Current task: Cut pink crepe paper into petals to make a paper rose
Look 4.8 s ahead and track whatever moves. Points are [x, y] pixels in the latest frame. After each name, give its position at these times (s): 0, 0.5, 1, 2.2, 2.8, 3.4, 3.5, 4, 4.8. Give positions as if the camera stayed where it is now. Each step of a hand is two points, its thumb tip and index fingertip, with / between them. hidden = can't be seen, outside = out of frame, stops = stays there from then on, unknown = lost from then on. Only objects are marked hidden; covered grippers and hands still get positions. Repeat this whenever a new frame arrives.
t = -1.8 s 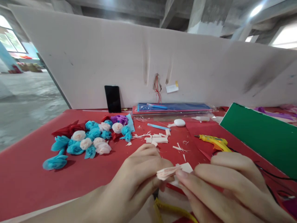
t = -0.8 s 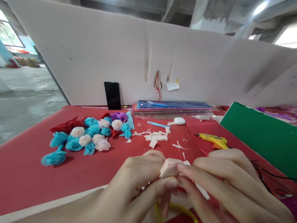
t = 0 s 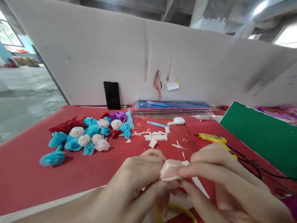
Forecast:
left hand: [172, 178]/[168, 213] [175, 176]/outside [175, 172]/[158, 217] [174, 174]/[160, 213] [174, 175]/[159, 218] [174, 177]/[165, 218] [173, 176]/[165, 215] [176, 174]/[166, 212] [171, 174]/[159, 213]
right hand: [186, 175]/[180, 174] [182, 176]/[181, 182] [181, 176]/[179, 179] [179, 176]/[180, 181] [181, 175]/[180, 184] [177, 177]/[180, 187] [177, 175]/[181, 186] [179, 176]/[180, 186] [181, 175]/[181, 189]

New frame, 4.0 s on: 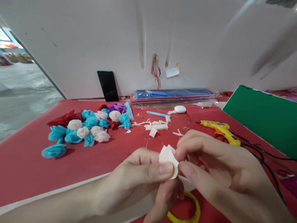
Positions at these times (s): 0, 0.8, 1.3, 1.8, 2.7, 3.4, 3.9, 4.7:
left hand: [175, 161]/[164, 200] [170, 161]/[157, 201] [170, 161]/[161, 201] [172, 162]/[161, 199] [172, 160]/[162, 196] [172, 162]/[154, 195] [172, 162]/[154, 195] [173, 161]/[158, 193]
right hand: [179, 163]/[179, 173] [181, 161]/[181, 176] [181, 162]/[185, 175] [183, 162]/[186, 176] [181, 163]/[184, 178] [183, 168]/[179, 178] [178, 168]/[177, 176] [178, 169]/[176, 178]

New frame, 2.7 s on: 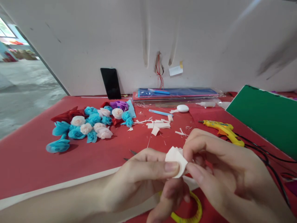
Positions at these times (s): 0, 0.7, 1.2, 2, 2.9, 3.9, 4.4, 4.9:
left hand: [177, 159]/[168, 195] [177, 161]/[159, 193] [177, 161]/[159, 193] [179, 159]/[164, 191] [176, 163]/[166, 200] [174, 161]/[159, 197] [174, 160]/[159, 199] [174, 162]/[156, 202]
right hand: [187, 162]/[190, 178] [188, 167]/[185, 177] [184, 167]/[183, 175] [183, 168]/[182, 177] [182, 164]/[182, 174] [189, 159]/[188, 170] [203, 147]/[200, 156] [187, 157]/[195, 164]

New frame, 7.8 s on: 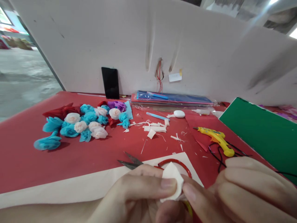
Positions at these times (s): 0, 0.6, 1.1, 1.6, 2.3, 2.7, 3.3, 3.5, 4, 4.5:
folded pale pink crepe paper: [170, 174] [167, 166] [169, 166] [167, 166] [166, 168] [166, 167] [166, 167] [165, 166] stops

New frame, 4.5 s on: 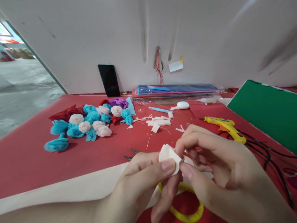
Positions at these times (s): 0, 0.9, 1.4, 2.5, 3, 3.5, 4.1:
folded pale pink crepe paper: [170, 159] [171, 154] [174, 149] [175, 151] [177, 154] [175, 148] [136, 92]
scissors with red and yellow handles: [160, 184] [160, 184] [160, 184] [160, 184] [160, 184] [160, 184] [161, 170]
left hand: [178, 160]/[173, 201] [178, 157]/[170, 197] [180, 156]/[175, 186] [181, 159]/[168, 191] [180, 163]/[182, 188] [174, 152]/[168, 199] [138, 101]/[126, 130]
right hand: [185, 165]/[178, 166] [179, 152]/[178, 159] [180, 151]/[181, 155] [174, 151]/[182, 159] [176, 149]/[190, 162] [179, 148]/[182, 156] [173, 178]/[162, 160]

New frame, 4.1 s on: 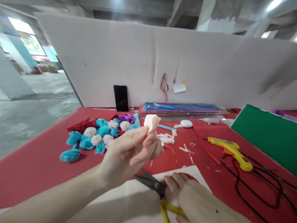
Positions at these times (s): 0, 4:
folded pale pink crepe paper: [152, 123] [152, 131]
left hand: [153, 129]/[143, 151] [150, 133]/[137, 155]

